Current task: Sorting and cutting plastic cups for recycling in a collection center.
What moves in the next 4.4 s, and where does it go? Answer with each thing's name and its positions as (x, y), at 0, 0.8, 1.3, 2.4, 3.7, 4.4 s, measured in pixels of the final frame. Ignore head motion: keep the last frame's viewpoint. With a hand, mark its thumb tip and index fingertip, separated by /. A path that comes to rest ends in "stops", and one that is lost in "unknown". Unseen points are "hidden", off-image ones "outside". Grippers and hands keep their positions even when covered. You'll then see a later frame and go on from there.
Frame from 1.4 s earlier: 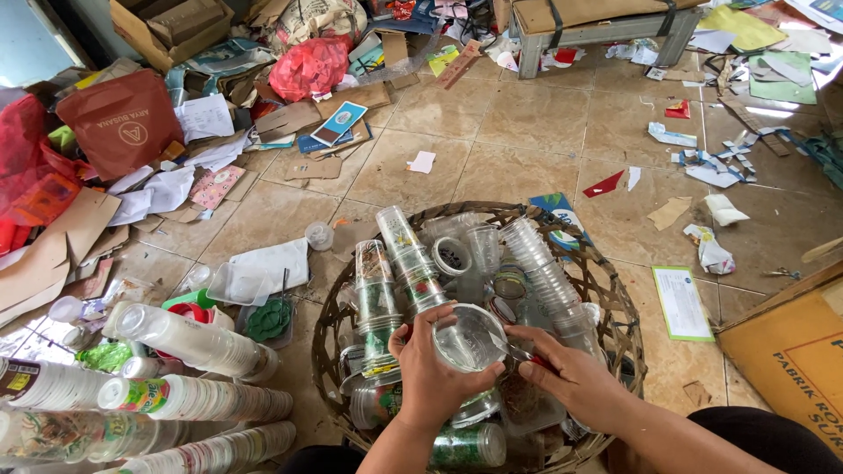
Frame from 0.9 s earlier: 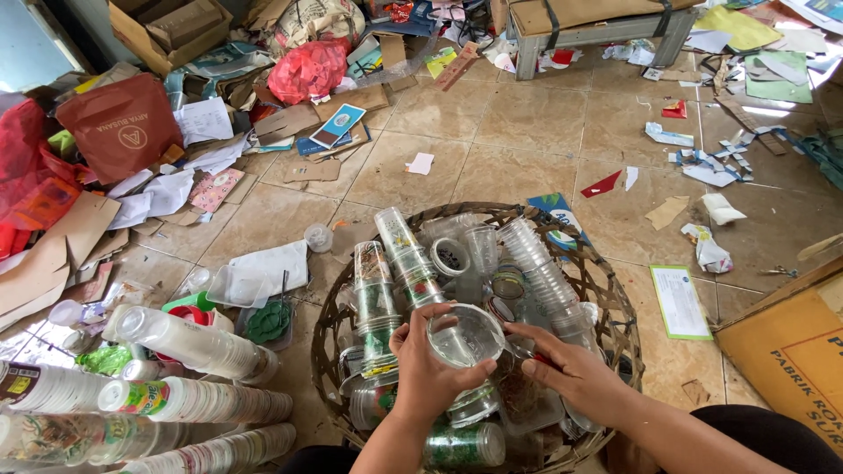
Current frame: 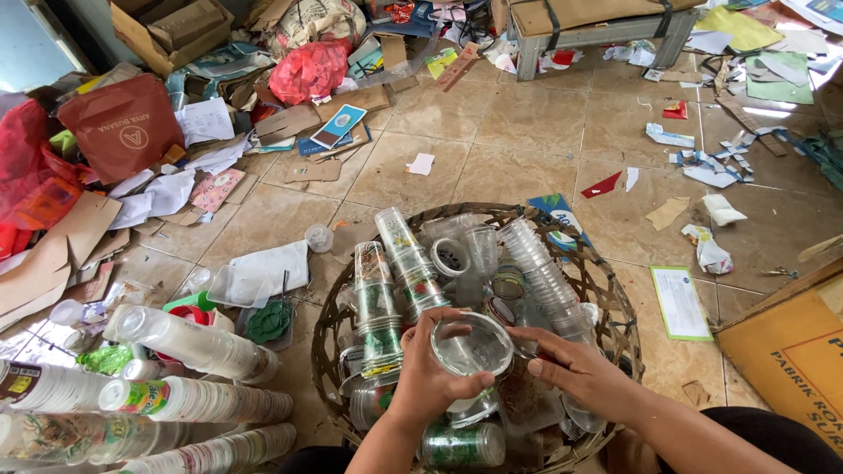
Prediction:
left hand: (494, 377)/(460, 317) (480, 370)/(443, 309) (500, 375)/(446, 305) stops

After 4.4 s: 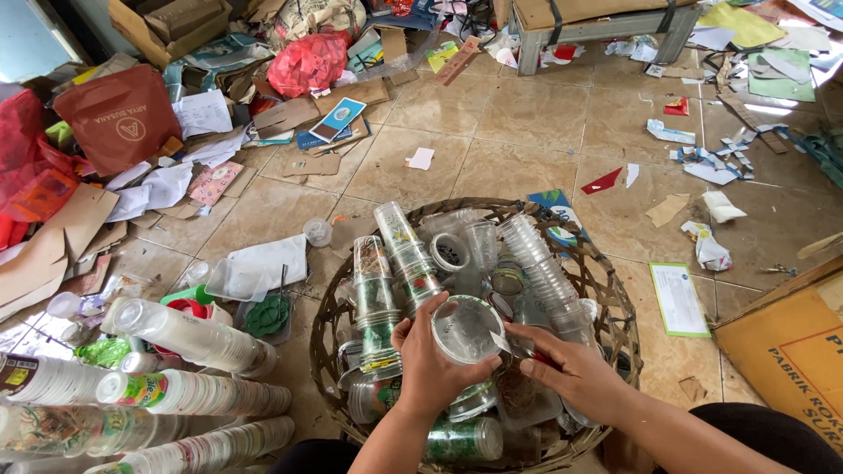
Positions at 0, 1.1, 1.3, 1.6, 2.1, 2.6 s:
clear plastic cup: (466, 332) (473, 350) (482, 340) (492, 350) (491, 348) (479, 337)
small cutter knife: (518, 350) (550, 331) (538, 350) (542, 351) (541, 351) (529, 342)
left hand: (495, 366)/(449, 298) (477, 348)/(455, 298) (505, 378)/(468, 303) (515, 393)/(482, 309) (500, 366)/(467, 301) (498, 355)/(455, 294)
right hand: (526, 365)/(509, 329) (561, 343)/(543, 310) (545, 358)/(530, 312) (546, 350)/(528, 322) (546, 358)/(525, 320) (533, 351)/(514, 309)

